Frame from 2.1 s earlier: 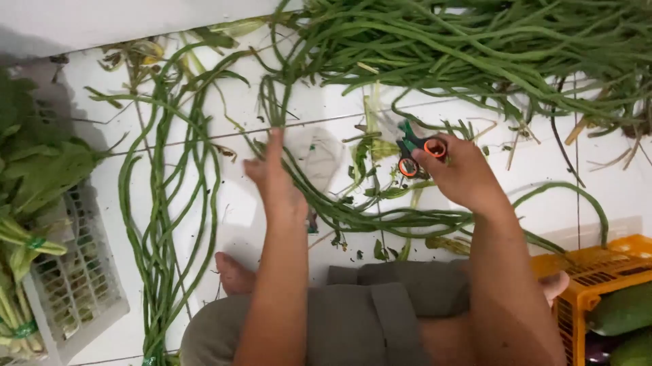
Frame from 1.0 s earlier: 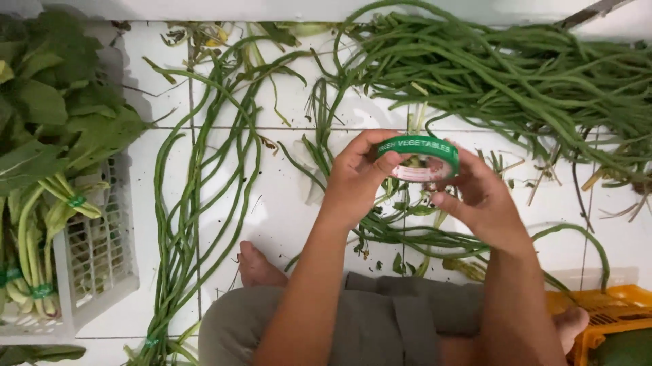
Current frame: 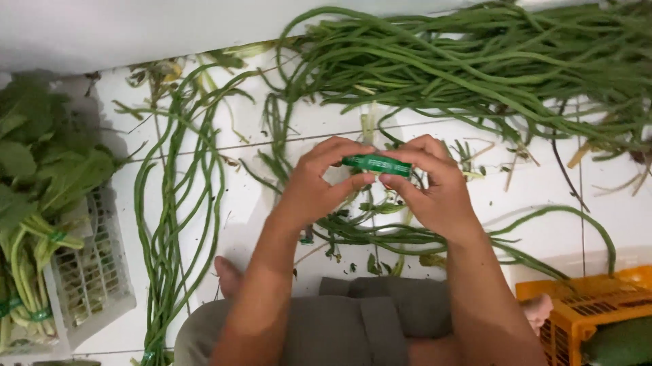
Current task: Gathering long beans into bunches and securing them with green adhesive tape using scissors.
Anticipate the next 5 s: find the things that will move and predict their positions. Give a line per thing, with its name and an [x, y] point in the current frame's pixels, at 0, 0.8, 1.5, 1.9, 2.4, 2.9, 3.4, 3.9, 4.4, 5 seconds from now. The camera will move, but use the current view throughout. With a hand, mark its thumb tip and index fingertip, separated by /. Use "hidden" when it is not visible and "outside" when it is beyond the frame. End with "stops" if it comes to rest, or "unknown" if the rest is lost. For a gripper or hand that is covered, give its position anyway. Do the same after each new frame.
green tape roll: [377, 165] [366, 173] [362, 167] [360, 161] [361, 160] [364, 163] [369, 157] [373, 152] [376, 160] [378, 160]
left hand: [376, 175]/[375, 150] [362, 191]/[357, 153] [342, 165]/[344, 150] [330, 157]/[340, 146] [363, 182]/[362, 157] [356, 176]/[366, 159] [358, 173]/[358, 163] [357, 169]/[358, 165] [351, 172]/[354, 171] [349, 175]/[350, 165]
right hand: [383, 177]/[384, 152] [370, 187]/[369, 166] [376, 186]/[377, 156] [383, 177]/[377, 153] [369, 195]/[372, 160] [366, 193]/[371, 162] [365, 188]/[372, 159] [364, 185]/[373, 156] [358, 192]/[362, 167] [358, 191]/[359, 166]

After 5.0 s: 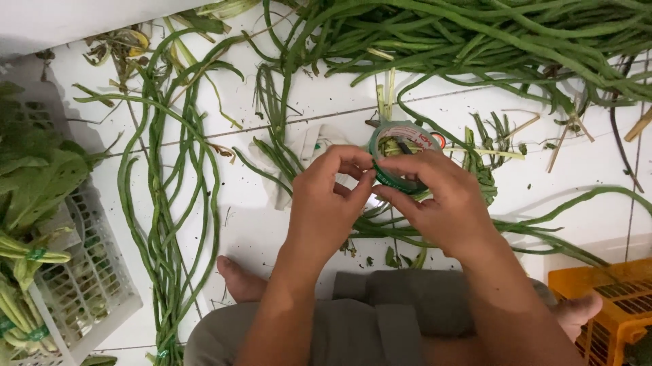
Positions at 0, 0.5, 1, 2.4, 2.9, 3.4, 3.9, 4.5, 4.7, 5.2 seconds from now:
green tape roll: [405, 155] [393, 164] [391, 151] [453, 156] [395, 169] [378, 169] hidden hidden hidden [363, 170]
bunch of long beans: [399, 230] [399, 230] [399, 230] [422, 237] [427, 246] [406, 238] [396, 236] [393, 239] [390, 239] [393, 245]
left hand: [370, 176]/[370, 163] [362, 175]/[353, 174] [309, 158]/[282, 143] [309, 176]/[268, 157] [337, 167]/[335, 149] [362, 172]/[357, 138] [363, 181]/[361, 145] [362, 193]/[361, 145] [358, 190]/[362, 146] [360, 179]/[366, 154]
right hand: [380, 192]/[382, 164] [372, 176]/[369, 151] [397, 163]/[397, 159] [456, 167]/[445, 171] [409, 178]/[401, 175] [389, 178]/[387, 175] [388, 179]/[389, 176] [376, 174]/[385, 172] [377, 174]/[396, 173] [373, 169]/[392, 211]

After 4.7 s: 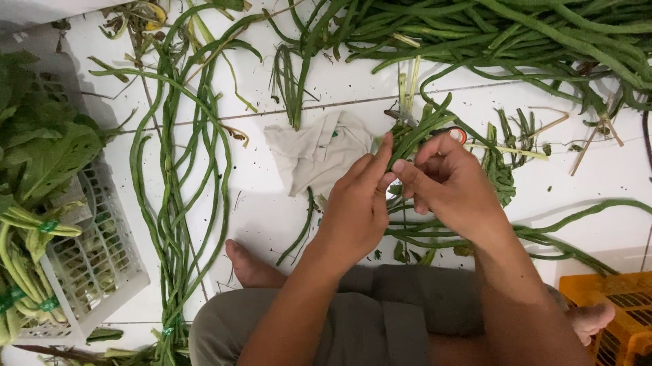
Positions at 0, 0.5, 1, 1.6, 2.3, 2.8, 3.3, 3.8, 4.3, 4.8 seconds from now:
green tape roll: hidden [386, 160] [394, 151] [389, 156] [383, 162] [445, 185] [415, 165] [428, 179] [412, 155] [417, 158]
bunch of long beans: [413, 233] [415, 240] [415, 244] [408, 236] [448, 190] [451, 226] [415, 213] [415, 211] [414, 220] [408, 214]
left hand: [379, 181]/[386, 135] [384, 169]/[390, 144] [387, 164]/[393, 166] [388, 160]/[390, 170] [334, 141]/[330, 157] [395, 165]/[384, 181] [372, 153]/[363, 168] [392, 166]/[385, 177] [387, 152]/[388, 169] [388, 155]/[395, 147]
right hand: [399, 165]/[419, 166] [397, 159]/[412, 204] [401, 158]/[422, 199] [393, 162]/[407, 211] [374, 231]/[374, 239] [393, 344]/[384, 359] [462, 187]/[469, 195] [412, 176]/[413, 187] [410, 173]/[399, 196] [405, 169]/[408, 179]

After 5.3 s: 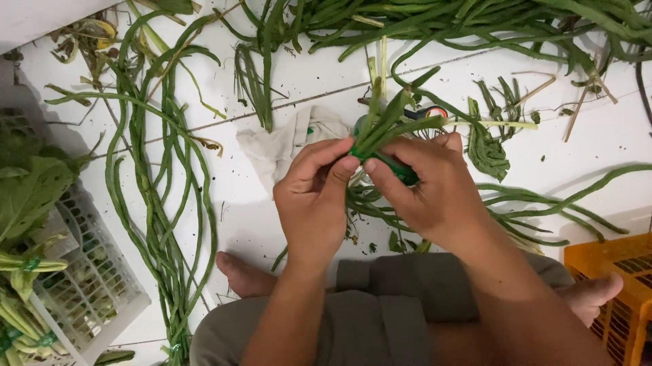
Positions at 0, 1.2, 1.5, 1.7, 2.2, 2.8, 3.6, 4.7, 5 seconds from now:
green tape roll: [388, 155] [399, 162] [398, 162] [399, 162] [400, 157] [398, 154] [424, 142] [417, 153] [416, 146]
bunch of long beans: [379, 210] [382, 213] [384, 223] [383, 222] [389, 221] [384, 235] [394, 249] [408, 240] [413, 220]
left hand: [352, 157]/[350, 144] [355, 160]/[358, 135] [352, 162]/[350, 138] [353, 162]/[360, 141] [362, 162]/[365, 133] [344, 161]/[346, 139] [351, 177]/[362, 155] [362, 175]/[373, 166] [373, 169]/[391, 148]
right hand: [371, 165]/[371, 169] [377, 159]/[399, 187] [373, 161]/[391, 185] [377, 162]/[390, 178] [379, 158]/[393, 171] [375, 165]/[376, 187] [384, 166]/[399, 166] [390, 170]/[398, 175] [386, 165]/[404, 173]

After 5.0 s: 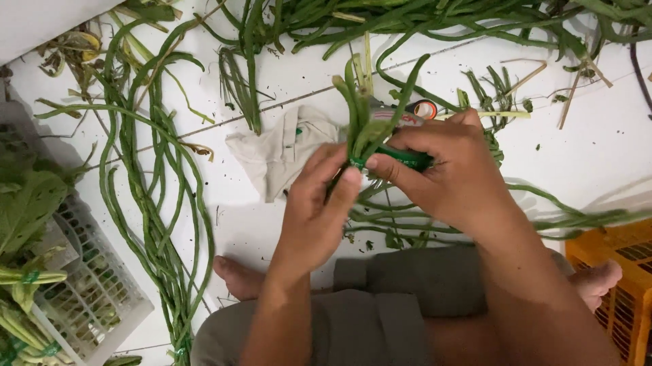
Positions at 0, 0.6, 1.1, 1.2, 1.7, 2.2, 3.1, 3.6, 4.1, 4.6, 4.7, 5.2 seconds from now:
green tape roll: [399, 142] [382, 143] [381, 139] [362, 140] [346, 143] [335, 114] [386, 113] [361, 91] [369, 97] [361, 93] [370, 96] [371, 96]
black and orange scissors: [412, 109] [412, 109] [412, 109] [412, 109] [396, 108] [442, 115] [424, 103] [373, 201] [360, 189] [368, 189] [362, 187] [360, 182]
bunch of long beans: [397, 219] [371, 206] [373, 203] [369, 200] [366, 203] [352, 189] [364, 189] [333, 178] stops
left hand: [354, 169]/[374, 146] [331, 159]/[327, 153] [328, 154]/[328, 144] [310, 146]/[313, 135] [282, 144]/[295, 152] [270, 136]/[282, 148] [303, 139]/[315, 155] [281, 130]/[297, 141] [291, 133]/[301, 144] [286, 131]/[298, 144] [295, 133]/[305, 146] [294, 132]/[305, 144]
right hand: [370, 164]/[389, 170] [358, 175]/[373, 175] [348, 171]/[369, 167] [355, 182]/[362, 147] [406, 136]/[417, 106] [440, 137]/[450, 101] [421, 119]/[439, 89] [366, 239]/[372, 212] [352, 220]/[356, 203] [356, 218]/[366, 204] [350, 218]/[355, 199] [345, 211]/[353, 197]

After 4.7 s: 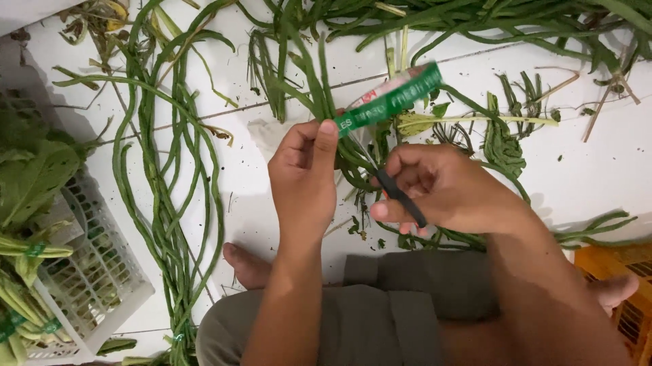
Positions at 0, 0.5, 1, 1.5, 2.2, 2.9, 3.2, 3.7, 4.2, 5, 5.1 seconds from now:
green tape roll: [395, 95] [395, 94] [398, 98] [379, 127] stops
black and orange scissors: [389, 184] [386, 179] [387, 185] [445, 172] [448, 144] stops
bunch of long beans: [362, 171] [360, 170] [358, 171] [373, 204] [373, 205] [355, 234] [338, 263] [185, 283] [175, 255] [153, 276] [153, 276]
left hand: [327, 124]/[334, 138] [327, 123]/[334, 136] [327, 125]/[335, 137] [294, 124]/[320, 110] [280, 136]/[315, 150] outside/[179, 365] outside outside outside/[179, 358] outside [344, 365]/[338, 349]
right hand: [377, 214]/[379, 195] [372, 207]/[377, 193] [369, 214]/[381, 198] [424, 215]/[420, 181] [405, 190]/[397, 135] [335, 254]/[344, 240] [390, 248]/[420, 236] [31, 252]/[71, 257] [262, 224]/[238, 175] outside outside

